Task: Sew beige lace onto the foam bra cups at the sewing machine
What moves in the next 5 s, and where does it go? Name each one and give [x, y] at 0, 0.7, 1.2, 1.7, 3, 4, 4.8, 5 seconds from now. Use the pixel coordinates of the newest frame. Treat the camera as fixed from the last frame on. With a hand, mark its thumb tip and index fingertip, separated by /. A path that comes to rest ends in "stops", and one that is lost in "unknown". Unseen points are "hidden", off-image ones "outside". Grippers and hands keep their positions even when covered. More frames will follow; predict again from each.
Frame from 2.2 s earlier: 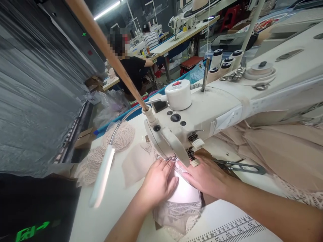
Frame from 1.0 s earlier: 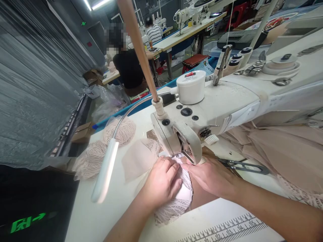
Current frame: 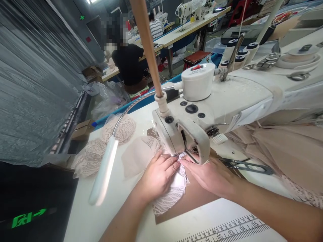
foam bra cup with beige lace: [169, 180] [168, 176] [165, 171] [162, 167] [161, 165] [161, 165] [160, 162] [160, 162]
left hand: [172, 173]/[181, 165] [174, 169]/[182, 162] [173, 168]/[176, 160] [177, 177]/[181, 166] [176, 180]/[176, 181] [177, 175]/[182, 165] [180, 177]/[180, 161] [179, 180]/[181, 165]
right hand: [194, 165]/[182, 162] [194, 163]/[183, 161] [195, 163]/[182, 162] [195, 167]/[182, 167] [194, 166]/[182, 167] [201, 169]/[183, 165] [199, 166]/[181, 162] [200, 171]/[183, 170]

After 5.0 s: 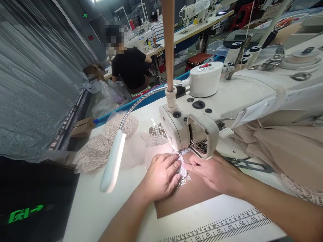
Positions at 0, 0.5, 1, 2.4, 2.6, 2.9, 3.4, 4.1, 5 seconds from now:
foam bra cup with beige lace: [163, 159] [163, 158] [163, 159] [163, 157] [163, 157] [160, 153] [158, 153] [164, 168] [164, 164]
left hand: [181, 176]/[183, 162] [180, 179]/[185, 171] [180, 179]/[186, 173] [180, 168]/[182, 163] [178, 168]/[183, 162] [175, 165]/[181, 160] [172, 161]/[176, 158] [182, 174]/[183, 166] [182, 171]/[183, 163]
right hand: [202, 168]/[185, 167] [199, 179]/[187, 179] [200, 177]/[189, 179] [202, 173]/[195, 177] [203, 169]/[192, 171] [198, 163]/[184, 158] [197, 161]/[182, 157] [197, 161]/[187, 161] [196, 170]/[192, 173]

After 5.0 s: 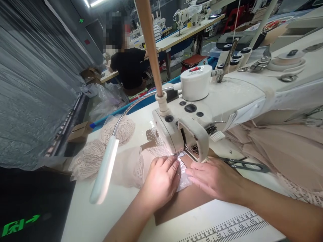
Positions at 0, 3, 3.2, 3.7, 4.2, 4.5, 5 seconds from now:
foam bra cup with beige lace: [161, 168] [175, 204] [178, 211] [183, 220] [180, 210] [178, 204] [175, 187]
black thread snips: [243, 165] [220, 181] [206, 181] [200, 183] [203, 178] [206, 177] [194, 176]
left hand: [179, 174]/[181, 166] [173, 179]/[171, 176] [177, 186]/[180, 177] [182, 193]/[185, 184] [174, 179]/[172, 180] [172, 173]/[168, 175] [174, 165]/[174, 159]
right hand: [193, 173]/[189, 175] [208, 178]/[192, 168] [191, 179]/[179, 170] [183, 181]/[184, 185] [191, 182]/[200, 186] [195, 180]/[200, 183] [198, 172]/[184, 170]

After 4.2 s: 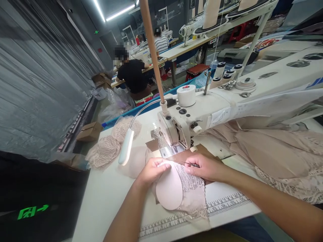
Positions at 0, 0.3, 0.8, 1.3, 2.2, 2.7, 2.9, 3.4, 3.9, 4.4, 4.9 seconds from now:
foam bra cup with beige lace: [176, 188] [174, 185] [174, 174] [172, 170] [165, 164] [165, 163] [164, 161] [160, 159] [182, 192] [182, 197] [181, 198]
black thread snips: [194, 165] [196, 165] [189, 167] [188, 167] [187, 168] [187, 169] [186, 166] [186, 164] [189, 171] [192, 172] [192, 168]
left hand: [172, 164]/[171, 168] [171, 162]/[168, 165] [173, 156]/[174, 152] [171, 171]/[179, 160] [166, 167]/[174, 155] [175, 168]/[179, 159] [173, 165]/[177, 156] [164, 158]/[165, 152] [185, 205]/[187, 194] [171, 176]/[173, 175] [176, 172]/[174, 175]
right hand: [185, 169]/[192, 174] [189, 168]/[193, 171] [192, 165]/[182, 163] [191, 162]/[182, 162] [193, 165]/[180, 160] [193, 163]/[181, 160] [192, 161]/[181, 158] [192, 161]/[180, 156] [183, 173]/[173, 161] [186, 174]/[175, 163] [182, 174]/[175, 164]

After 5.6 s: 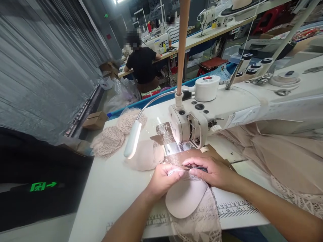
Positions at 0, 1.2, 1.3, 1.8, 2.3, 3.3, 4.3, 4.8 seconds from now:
foam bra cup with beige lace: [189, 198] [188, 195] [196, 196] [219, 209] stops
foam bra cup with beige lace: [145, 155] [150, 158] [151, 166] [163, 183] [170, 193] [171, 196] [170, 192] [170, 193]
black thread snips: [197, 168] [189, 197] [196, 195] [188, 164] stops
left hand: [184, 173]/[185, 176] [153, 151]/[150, 140] [155, 154]/[153, 147] [165, 158]/[164, 161] [177, 169]/[172, 167] [179, 171]/[178, 174] [172, 173]/[169, 170] [177, 172]/[174, 171]
right hand: [190, 170]/[184, 167] [195, 189]/[187, 193] [206, 190]/[201, 195] [180, 169]/[177, 164] [177, 164]/[180, 169] [179, 166]/[179, 169] [175, 167]/[180, 170] [177, 163]/[177, 167]

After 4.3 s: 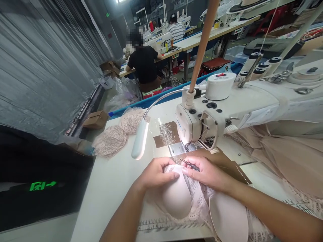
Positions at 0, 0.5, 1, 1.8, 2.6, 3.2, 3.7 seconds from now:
foam bra cup with beige lace: [177, 195] [177, 196] [176, 196] [184, 182] [178, 167] [177, 163] [176, 163]
black thread snips: [192, 166] [193, 166] [192, 168] [202, 162] [198, 166] stops
left hand: [179, 175]/[175, 171] [184, 174]/[180, 172] [183, 172]/[178, 177] [174, 162]/[168, 166] [183, 167]/[187, 156] [180, 164]/[186, 154] [183, 164]/[191, 155]
right hand: [182, 168]/[186, 171] [184, 164]/[183, 169] [185, 170]/[182, 168] [195, 163]/[198, 164] [202, 166]/[189, 158] [200, 165]/[191, 157] [203, 166]/[190, 157]

